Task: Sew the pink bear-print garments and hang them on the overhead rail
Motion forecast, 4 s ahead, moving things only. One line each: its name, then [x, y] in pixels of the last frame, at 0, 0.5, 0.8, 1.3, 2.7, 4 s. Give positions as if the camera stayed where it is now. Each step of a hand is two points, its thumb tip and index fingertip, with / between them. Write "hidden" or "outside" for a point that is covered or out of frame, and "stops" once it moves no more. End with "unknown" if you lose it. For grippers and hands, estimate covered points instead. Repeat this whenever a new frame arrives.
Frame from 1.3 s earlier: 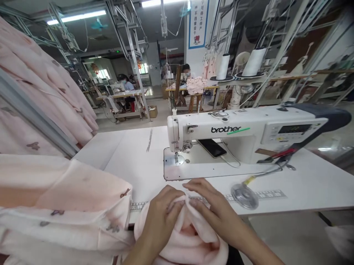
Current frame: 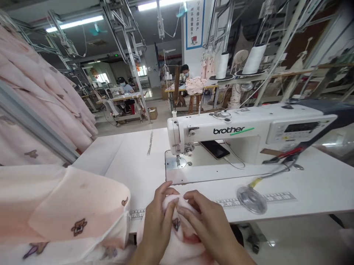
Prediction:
pink bear-print garment: [180, 236] [188, 239] [192, 243] [187, 241] [178, 201] [177, 206]
left hand: [172, 198]/[170, 183] [179, 209]/[181, 190] [180, 214]/[184, 199] [181, 198]/[181, 189] [177, 161]/[178, 164] [175, 158]/[174, 161]
right hand: [182, 209]/[182, 200] [188, 197]/[191, 204] [185, 205]/[189, 211] [190, 202]/[188, 211] [185, 163]/[186, 162] [184, 159]/[187, 162]

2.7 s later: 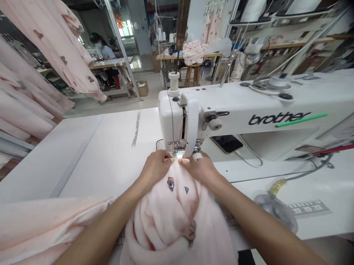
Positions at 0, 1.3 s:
left hand: [172, 158]/[173, 163] [169, 154]/[167, 158]

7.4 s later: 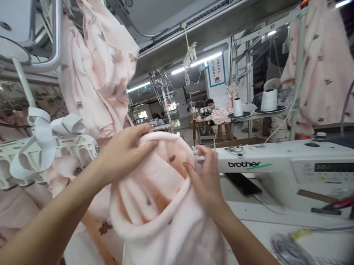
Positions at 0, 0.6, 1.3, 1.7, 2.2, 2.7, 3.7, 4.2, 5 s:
pink bear-print garment: [163, 206] [202, 245] [212, 259] [211, 257] [201, 244] [205, 230] [211, 235] [212, 233] [209, 232]
left hand: [156, 141]/[150, 147] [194, 212]/[197, 214] [198, 227]/[202, 219] [196, 228]/[202, 215] [194, 211]/[195, 203] [199, 192]/[201, 199] [201, 192]/[201, 194] [200, 190]/[202, 192] [199, 187]/[202, 187]
right hand: [186, 163]/[190, 154] [214, 221]/[206, 218] [206, 218]/[207, 224] [202, 224]/[205, 222] [202, 215]/[201, 218] [203, 193]/[208, 200] [207, 194]/[208, 195] [211, 193]/[212, 195] [209, 190]/[211, 194]

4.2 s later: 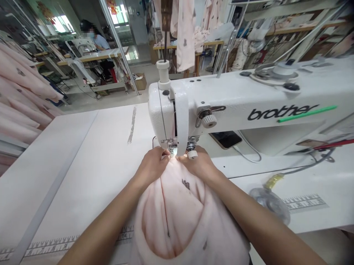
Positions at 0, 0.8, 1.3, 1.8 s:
left hand: [167, 156]/[169, 158] [166, 153]/[169, 151] [165, 151]/[168, 146] [166, 150]/[167, 142]

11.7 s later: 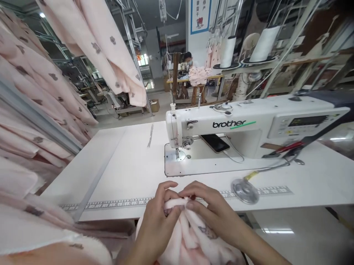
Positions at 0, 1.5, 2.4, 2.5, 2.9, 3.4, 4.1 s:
pink bear-print garment: [185, 236] [180, 218] [179, 196] [179, 196] [179, 193] [181, 193] [180, 199]
left hand: [179, 204]/[176, 187] [175, 181]/[180, 176] [175, 156]/[176, 159] [175, 155]/[176, 158] [175, 154]/[177, 156] [174, 154]/[176, 155] [174, 153]/[175, 154]
right hand: [189, 201]/[183, 198] [184, 179]/[178, 183] [183, 156]/[185, 158] [183, 156]/[185, 158] [184, 156]/[187, 158] stops

